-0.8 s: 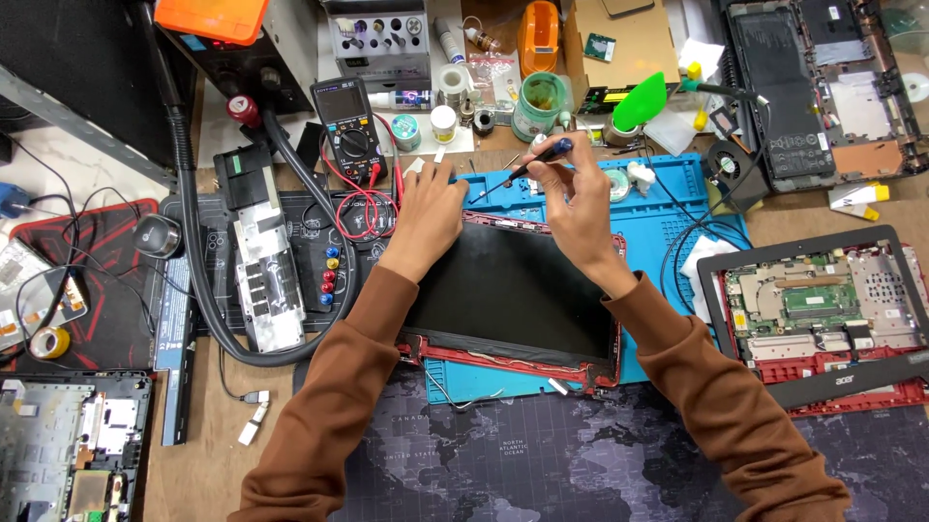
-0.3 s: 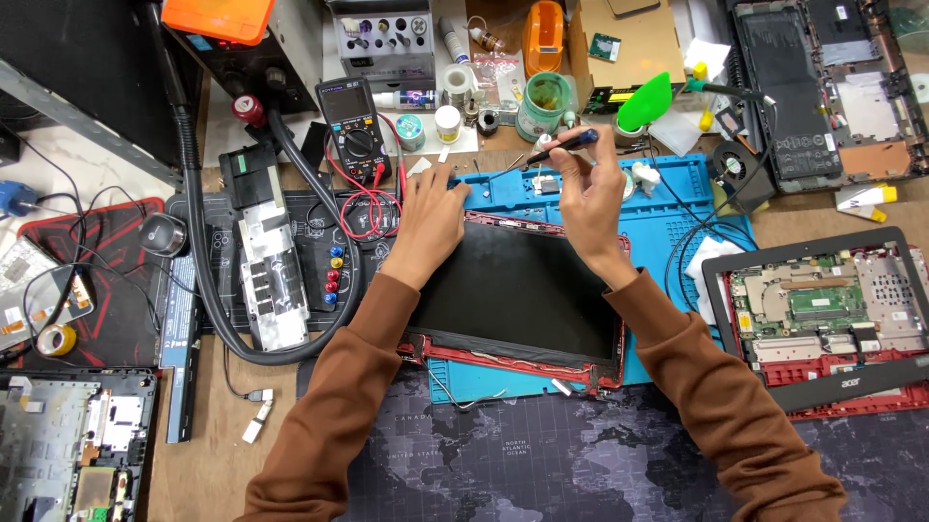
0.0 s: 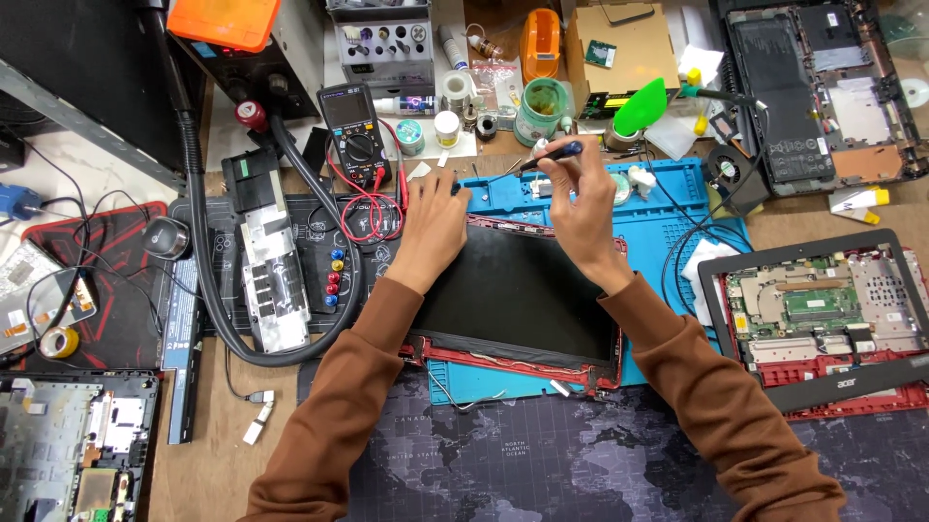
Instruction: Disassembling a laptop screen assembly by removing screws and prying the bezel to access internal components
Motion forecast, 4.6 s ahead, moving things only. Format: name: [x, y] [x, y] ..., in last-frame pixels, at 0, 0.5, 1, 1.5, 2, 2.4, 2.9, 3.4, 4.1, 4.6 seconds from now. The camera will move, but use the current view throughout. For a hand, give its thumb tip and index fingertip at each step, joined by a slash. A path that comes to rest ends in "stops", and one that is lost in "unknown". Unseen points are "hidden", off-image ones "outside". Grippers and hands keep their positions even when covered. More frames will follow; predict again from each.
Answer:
dark precision screwdriver with blue cap: [540, 160] [559, 185] [633, 204] [636, 220] [656, 227] [645, 228] [490, 268] [384, 310] [360, 322] [371, 319]
left hand: [458, 208]/[464, 199] [466, 216]/[470, 189] [496, 236]/[498, 203] [512, 235]/[517, 225] [530, 242]/[529, 235] [530, 259]/[523, 224] [390, 290]/[401, 278] [368, 344]/[388, 313] [362, 350]/[388, 314] [363, 350]/[389, 316]
right hand: [547, 156]/[548, 149] [568, 185]/[566, 180] [666, 202]/[669, 196] [666, 217]/[668, 208] [689, 225]/[688, 217] [663, 224]/[700, 201] [497, 264]/[535, 228] [393, 311]/[392, 286] [364, 316]/[365, 301] [376, 325]/[390, 304]

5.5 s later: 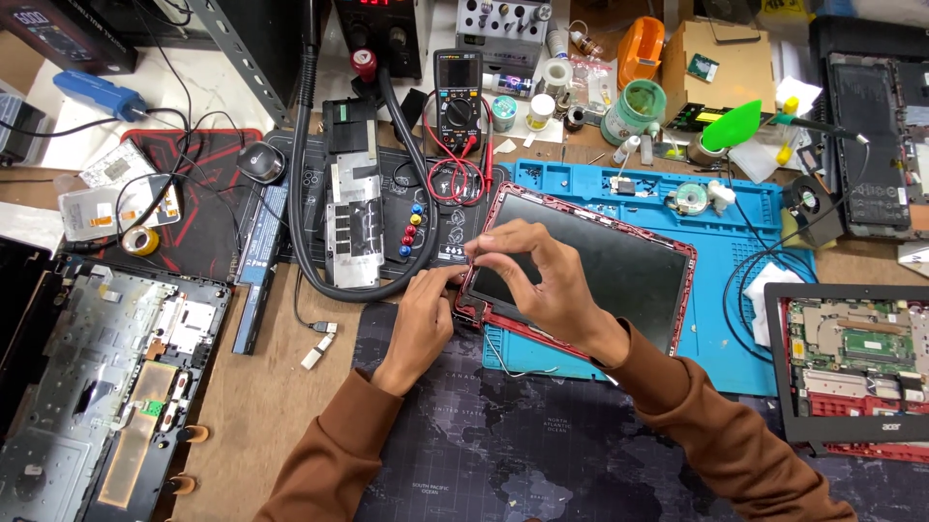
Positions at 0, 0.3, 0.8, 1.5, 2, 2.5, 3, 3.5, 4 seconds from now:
dark precision screwdriver with blue cap: [472, 257] [467, 257] [479, 258] [507, 53] outside outside hidden hidden hidden
left hand: [436, 299]/[471, 270] [436, 299]/[470, 271] [434, 296]/[469, 271] [402, 118]/[422, 95] [385, 85]/[403, 56] [380, 79]/[397, 51] [402, 76]/[424, 51] [532, 116]/[547, 109] [551, 258]/[568, 211]
right hand: [474, 257]/[476, 247] [468, 262]/[467, 250] [486, 264]/[492, 249] [506, 61]/[508, 34] outside outside [476, 48]/[465, 15] [546, 186]/[546, 171] [595, 275]/[596, 226]

